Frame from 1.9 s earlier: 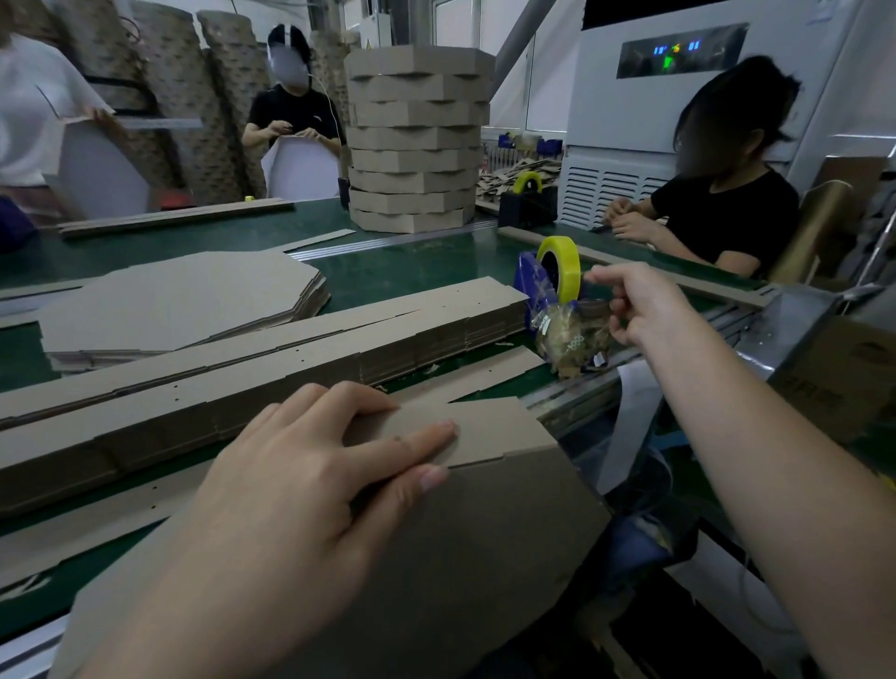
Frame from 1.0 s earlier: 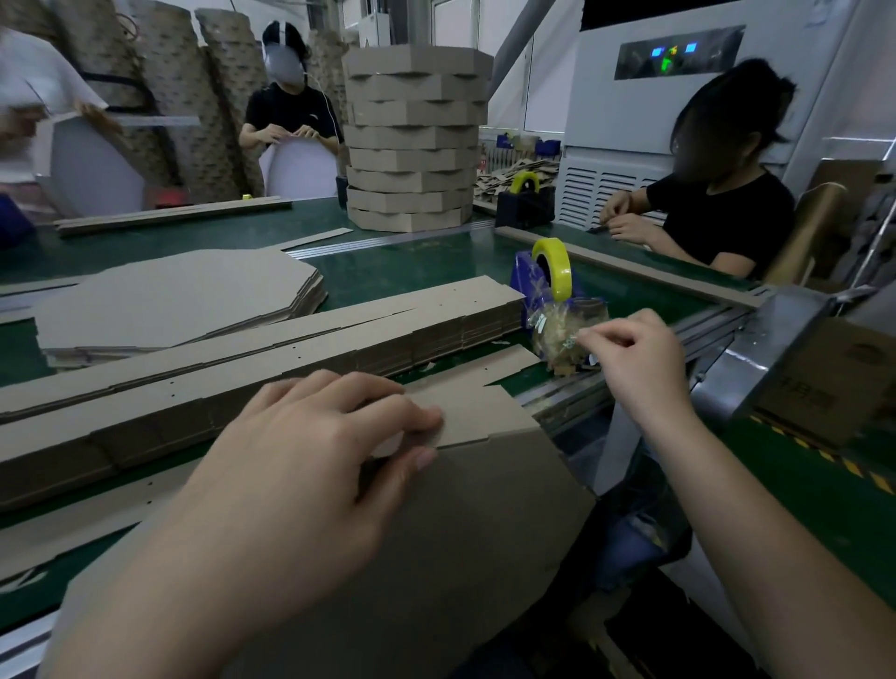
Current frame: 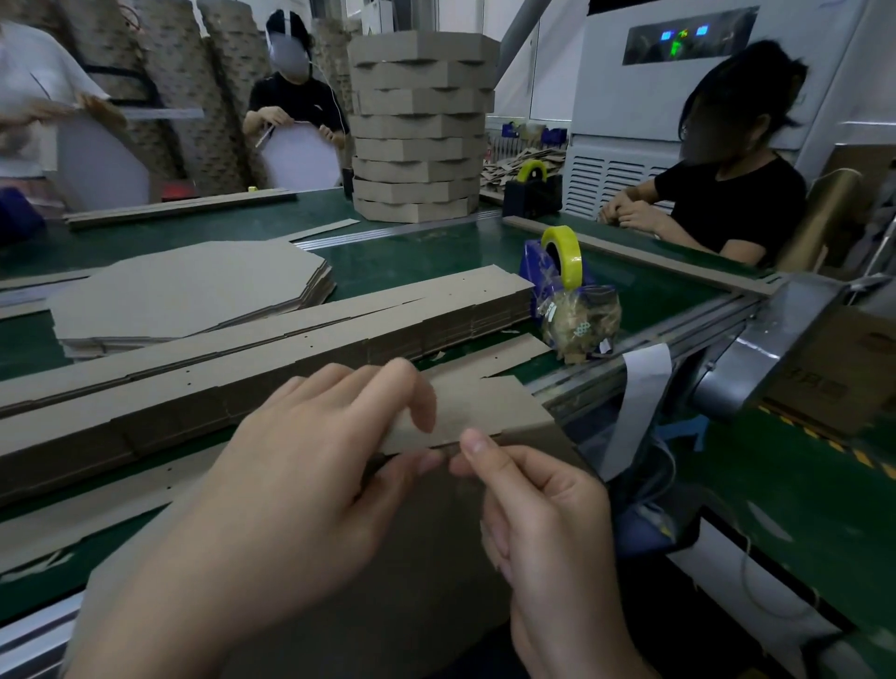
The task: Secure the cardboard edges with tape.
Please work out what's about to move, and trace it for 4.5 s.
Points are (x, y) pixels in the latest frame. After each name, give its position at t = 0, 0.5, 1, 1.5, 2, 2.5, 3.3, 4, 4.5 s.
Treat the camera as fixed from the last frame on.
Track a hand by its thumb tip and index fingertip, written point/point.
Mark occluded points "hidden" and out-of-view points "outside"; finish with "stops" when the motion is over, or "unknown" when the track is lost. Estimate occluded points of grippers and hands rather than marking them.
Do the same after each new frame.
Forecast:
octagonal cardboard box: (385, 553) (387, 557) (379, 570) (379, 571) (386, 575) (398, 554) (399, 542) (391, 535) (392, 530)
left hand: (439, 459)/(434, 434) (475, 431)/(438, 458) (460, 439)/(434, 463) (448, 472)/(420, 455) (494, 505)/(483, 426) (424, 505)/(442, 399) (464, 454)/(482, 442) (465, 454)/(477, 436) (465, 445)/(477, 429)
right hand: (466, 440)/(438, 477) (458, 497)/(424, 504) (506, 492)/(424, 520) (581, 398)/(532, 398) (581, 409)/(532, 375) (514, 397)/(498, 385) (508, 388)/(485, 406) (586, 270)/(591, 295) (584, 272)/(588, 276)

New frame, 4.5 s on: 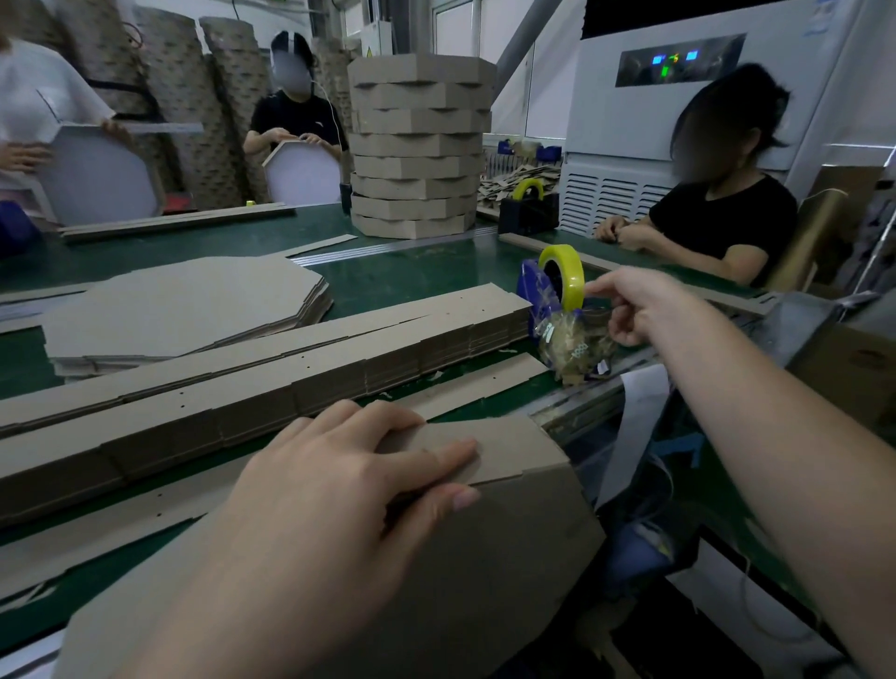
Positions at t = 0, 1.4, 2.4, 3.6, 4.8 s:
octagonal cardboard box: (392, 567) (394, 600) (384, 609) (392, 582) (402, 539)
left hand: (468, 479)/(479, 459) (468, 491)/(455, 484) (512, 453)/(467, 495) (456, 504)/(456, 459) (463, 464)/(451, 408)
right hand: (582, 293)/(586, 297) (470, 476)/(469, 501) (539, 531)/(459, 543) (543, 418)/(480, 375) (595, 286)/(593, 298)

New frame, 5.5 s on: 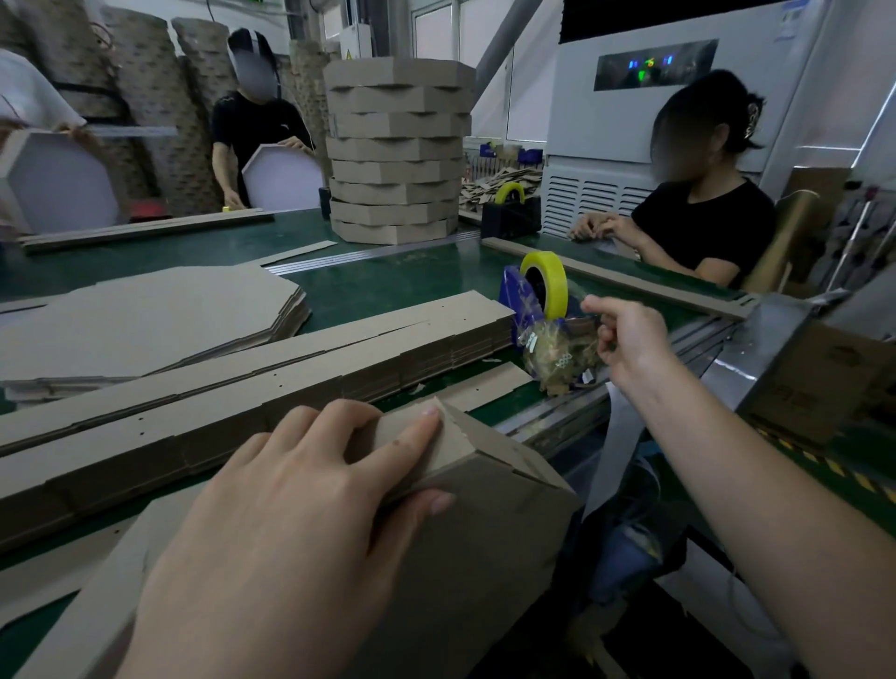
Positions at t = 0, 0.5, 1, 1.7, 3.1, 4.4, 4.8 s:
octagonal cardboard box: (378, 567) (382, 569) (378, 577) (373, 583) (380, 589) (385, 577) (375, 579)
piece of clear tape: (578, 308) (582, 334) (547, 355) (459, 435) hidden hidden hidden
piece of clear tape: hidden hidden hidden hidden hidden (580, 339) (546, 362)
left hand: (434, 485)/(424, 423) (436, 482)/(426, 422) (451, 486)/(413, 420) (448, 498)/(461, 448) (433, 500)/(442, 441) (438, 489)/(432, 438) (446, 489)/(405, 466)
right hand: (582, 308)/(583, 309) (589, 338)/(601, 350) (551, 360)/(555, 371) (473, 434)/(490, 446) (568, 303)/(574, 327) (593, 339)/(602, 351) (554, 358)/(561, 372)

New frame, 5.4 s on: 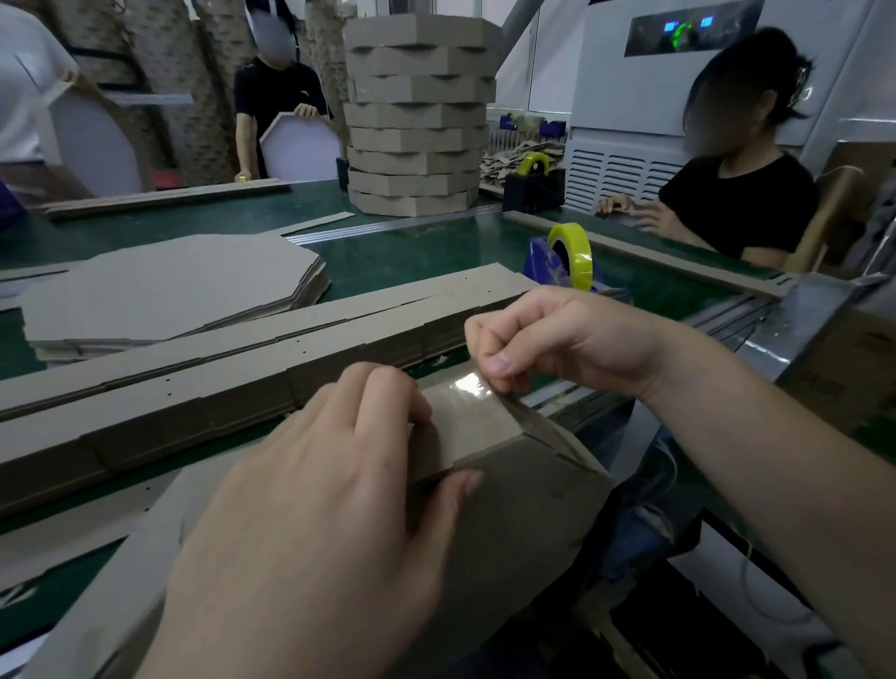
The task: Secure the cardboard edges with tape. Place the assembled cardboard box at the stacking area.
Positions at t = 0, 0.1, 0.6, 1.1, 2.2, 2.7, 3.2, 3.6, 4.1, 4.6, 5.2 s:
octagonal cardboard box: (399, 546) (399, 547) (401, 554) (391, 558) hidden hidden (291, 96) (368, 209) (408, 226) (401, 228) (416, 239)
flat octagonal cardboard sheet: (171, 284) (171, 284) (171, 284) (171, 284) (171, 284) (171, 284) (171, 284) (171, 284) (171, 284) (167, 276) (130, 224)
left hand: (484, 482)/(433, 443) (480, 467)/(438, 431) (472, 479)/(461, 421) (454, 471)/(440, 415) unknown
right hand: (489, 375)/(511, 392) (489, 378)/(515, 393) (489, 392)/(524, 405) (478, 400)/(547, 416) unknown

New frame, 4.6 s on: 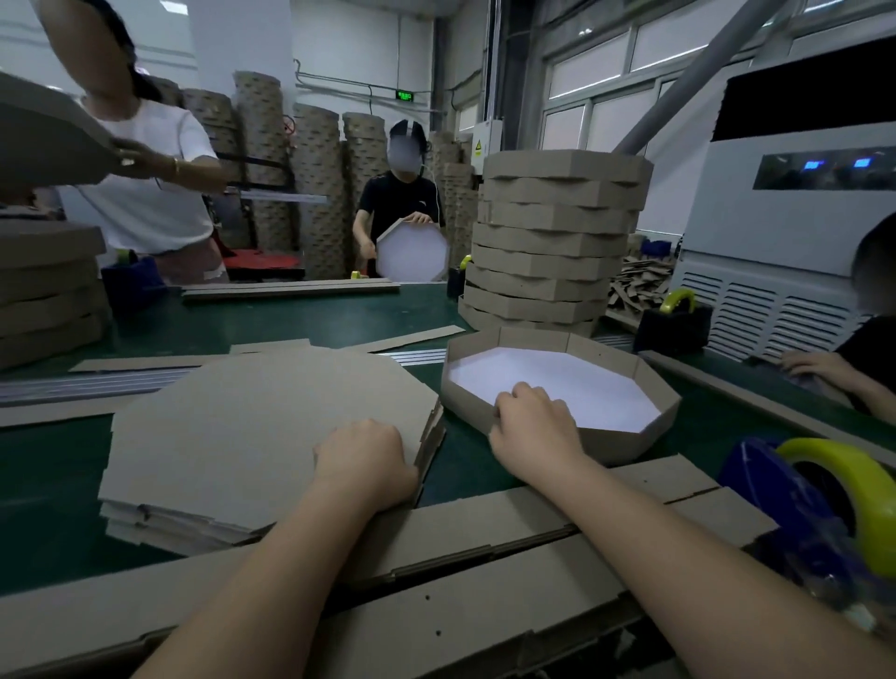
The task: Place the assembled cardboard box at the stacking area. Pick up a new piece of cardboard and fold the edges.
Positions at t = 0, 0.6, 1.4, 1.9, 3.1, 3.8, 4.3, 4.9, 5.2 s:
octagonal cardboard box: (557, 392) (575, 410) stops
flat octagonal cardboard sheet: (273, 424) (247, 414) hidden hidden hidden hidden hidden hidden hidden
long creased cardboard strip: (469, 609) (469, 609) (469, 609) (469, 609) (404, 559) (453, 546) (661, 595) (635, 646) (596, 648)
left hand: (411, 453)/(381, 452) (361, 450)/(356, 447) unknown
right hand: (496, 416)/(496, 407) (405, 368)/(383, 400) unknown

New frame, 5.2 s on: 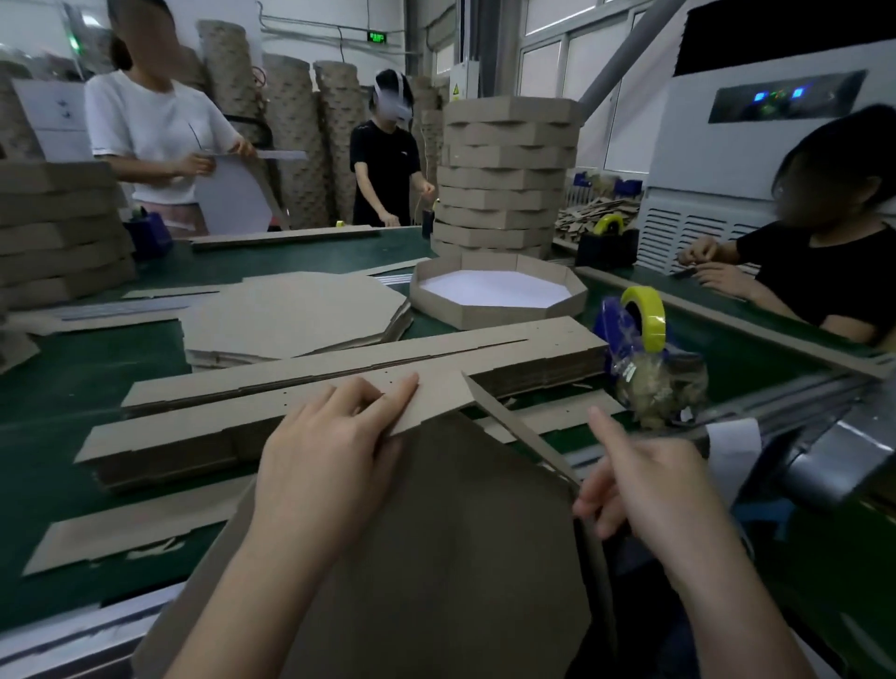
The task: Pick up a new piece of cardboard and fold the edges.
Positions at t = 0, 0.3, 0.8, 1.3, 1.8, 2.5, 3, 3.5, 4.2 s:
flat octagonal cardboard sheet: (399, 574) (405, 565) (408, 556) (409, 572) (395, 576) (386, 594) (398, 588) (403, 574) (442, 620)
long creased cardboard strip: (490, 403) (488, 422) (505, 395) (496, 424) (484, 431) (478, 437) (495, 442) (503, 442) (529, 452)
left hand: (391, 444)/(409, 383) (422, 425)/(423, 382) (385, 490)/(324, 384) (399, 511)/(337, 368) (400, 505)/(351, 373) (387, 517)/(361, 391) (423, 465)/(450, 429) (425, 468)/(450, 440) (450, 473)/(467, 442)
right hand: (583, 410)/(574, 490) (435, 428)/(425, 376) (495, 417)/(477, 376) (486, 444)/(465, 398) (471, 454)/(456, 404) (469, 470)/(449, 411) (466, 458)/(437, 419) (472, 434)/(437, 419) (499, 444)/(463, 424)

